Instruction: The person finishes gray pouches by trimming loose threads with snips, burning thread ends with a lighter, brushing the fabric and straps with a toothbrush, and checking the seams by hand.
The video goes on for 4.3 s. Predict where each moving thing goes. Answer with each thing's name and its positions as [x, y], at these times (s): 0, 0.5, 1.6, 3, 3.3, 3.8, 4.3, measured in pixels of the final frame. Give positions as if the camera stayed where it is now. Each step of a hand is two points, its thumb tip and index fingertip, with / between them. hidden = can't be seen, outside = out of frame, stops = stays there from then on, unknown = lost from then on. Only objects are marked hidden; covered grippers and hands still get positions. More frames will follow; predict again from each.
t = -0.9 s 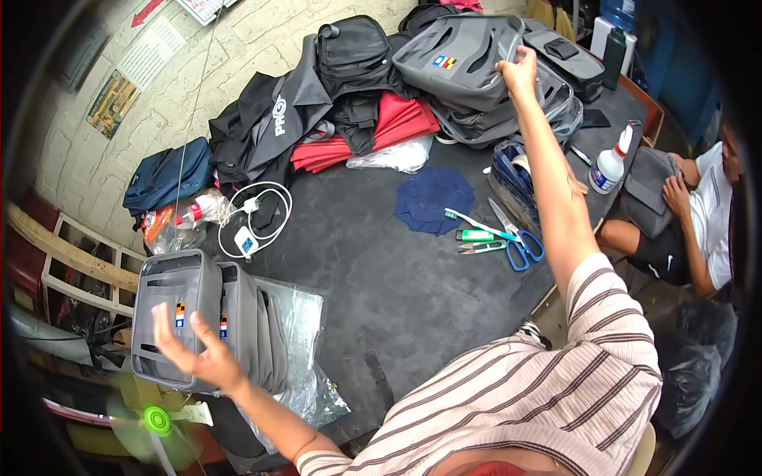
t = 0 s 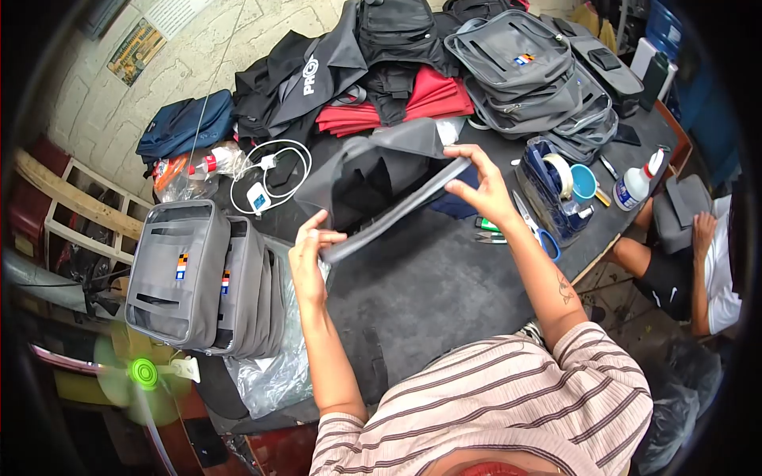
gray pouch with clear panels and flag patch: [383, 184] [383, 215] [393, 191] [362, 259] [389, 265] [364, 235] [387, 213]
left hand: [311, 230]/[335, 230] [337, 251]/[318, 206] [339, 229]/[338, 214] [275, 222]/[318, 167] [368, 237]/[418, 209] [335, 191]/[347, 161] [412, 268]/[406, 233]
right hand: [449, 187]/[449, 156] [454, 254]/[449, 251] [443, 159]/[456, 135] [430, 194]/[428, 209] [448, 183]/[441, 204] [464, 192]/[453, 231] [461, 198]/[452, 177]

